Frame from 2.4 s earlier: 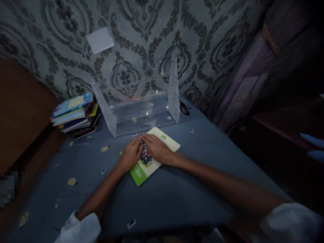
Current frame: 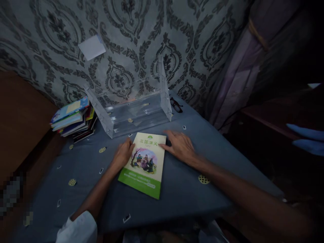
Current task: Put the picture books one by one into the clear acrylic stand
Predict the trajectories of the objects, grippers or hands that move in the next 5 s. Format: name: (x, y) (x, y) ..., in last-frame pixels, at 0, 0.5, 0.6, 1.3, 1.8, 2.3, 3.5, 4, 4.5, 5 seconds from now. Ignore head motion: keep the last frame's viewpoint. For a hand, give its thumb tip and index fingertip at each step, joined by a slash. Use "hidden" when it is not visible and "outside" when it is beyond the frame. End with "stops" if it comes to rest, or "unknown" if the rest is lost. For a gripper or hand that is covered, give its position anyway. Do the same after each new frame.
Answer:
cream and green picture book: (144, 162) (156, 155) stops
left hand: (133, 144)/(133, 147) (136, 145)/(137, 148) (136, 145)/(136, 146) (138, 144)/(139, 137) (145, 142)/(146, 134) (153, 139)/(156, 132) (154, 139)/(163, 131) (155, 140)/(165, 133) (157, 143)/(165, 135) (158, 146)/(167, 138)
right hand: (160, 143)/(162, 134) (162, 138)/(157, 135) (162, 137)/(156, 135) (156, 143)/(153, 135) (156, 143)/(152, 135) (156, 143)/(153, 133) (162, 143)/(157, 137) (163, 145)/(158, 139) (165, 148)/(158, 141) (167, 151)/(160, 146)

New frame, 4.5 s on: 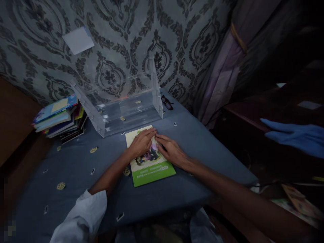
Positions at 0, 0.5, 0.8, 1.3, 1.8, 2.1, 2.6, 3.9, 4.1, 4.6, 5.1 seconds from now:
cream and green picture book: (147, 153) (147, 153) (147, 153) (146, 153) (146, 151) (146, 151) (144, 146) (142, 148) stops
left hand: (149, 140)/(157, 132) (150, 143)/(159, 135) (152, 145)/(160, 137) (154, 152)/(164, 144) (159, 162)/(168, 154) (161, 168)/(171, 159) (159, 162)/(168, 153) (162, 181)/(169, 170) (162, 182)/(167, 172) (148, 188)/(157, 176) (128, 196)/(139, 181)
right hand: (157, 145)/(151, 138) (159, 148)/(152, 142) (159, 150)/(153, 144) (164, 159)/(156, 151) (168, 176)/(161, 162) (172, 176)/(164, 167) (166, 166)/(159, 163) (173, 176)/(165, 174) (166, 174)/(158, 168) (158, 176)/(150, 172) (140, 185)/(130, 180)

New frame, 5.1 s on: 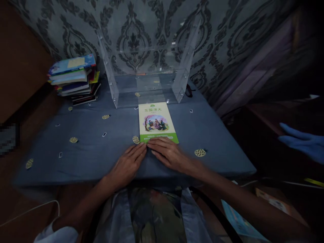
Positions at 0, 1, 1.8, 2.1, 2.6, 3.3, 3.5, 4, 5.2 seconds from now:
cream and green picture book: (156, 122) (156, 121) (158, 123) (159, 127) (160, 129) (160, 130) (160, 130) (157, 134) (158, 132)
left hand: (137, 159)/(149, 150) (138, 151)/(148, 138) (140, 137)/(148, 128) (140, 142)/(148, 133) (140, 145)/(149, 135) (142, 142)/(149, 134) (143, 140)/(151, 134) (145, 125)/(145, 116) (164, 117)/(169, 112)
right hand: (152, 152)/(143, 146) (142, 132)/(136, 131) (141, 116)/(137, 116) (140, 122)/(138, 123) (140, 117)/(137, 118) (157, 113)/(152, 110) (162, 114)/(158, 109) (159, 115)/(154, 109) (168, 127)/(163, 119)

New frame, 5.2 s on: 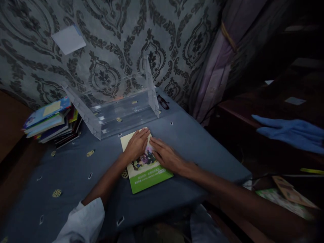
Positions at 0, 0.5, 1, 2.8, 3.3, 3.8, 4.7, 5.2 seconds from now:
cream and green picture book: (144, 157) (142, 157) (145, 159) (141, 146) (127, 146) (138, 148) (105, 13) (107, 2)
left hand: (146, 139)/(151, 132) (153, 157)/(158, 146) (139, 154)/(141, 144) (126, 138)/(131, 140) (102, 124)/(119, 125) (102, 148)/(127, 141) (76, 3)/(82, 1) outside
right hand: (152, 150)/(146, 142) (161, 166)/(152, 153) (159, 161)/(151, 151) unknown

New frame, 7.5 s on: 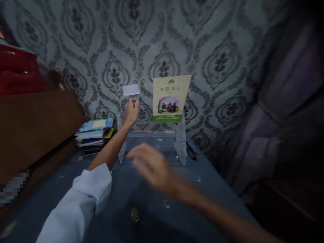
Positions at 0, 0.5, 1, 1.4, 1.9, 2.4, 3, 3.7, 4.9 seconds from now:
light blue picture book: (96, 125) (95, 125) (94, 126) (93, 127) (89, 131) (87, 144) (96, 187) (114, 209) (152, 211)
left hand: (136, 101)/(137, 102) (99, 125)/(98, 124) (106, 129)/(105, 126) (100, 132)/(101, 130) (101, 137)/(101, 130) (85, 163)/(93, 153) (93, 173)/(92, 166) (112, 186)/(112, 175) (133, 179)/(137, 174)
right hand: (135, 158)/(127, 159) outside (44, 230)/(54, 214) outside outside (113, 225)/(116, 240) (120, 216)/(120, 230) (139, 201)/(134, 195) (157, 189)/(152, 180)

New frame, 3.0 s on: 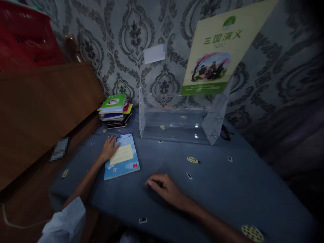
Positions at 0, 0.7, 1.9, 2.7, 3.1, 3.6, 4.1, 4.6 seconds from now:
light blue picture book: (121, 155) (139, 172) (176, 179) stops
left hand: (117, 143)/(116, 137) (135, 155)/(135, 146) (156, 152)/(160, 148) (171, 153)/(180, 150) (181, 153)/(190, 151) stops
right hand: (147, 179)/(147, 189) (163, 170)/(158, 165) (181, 163)/(176, 155) (181, 163)/(176, 155) (189, 161)/(183, 158) (190, 160)/(181, 156) (189, 161)/(180, 151) (188, 163)/(180, 154)

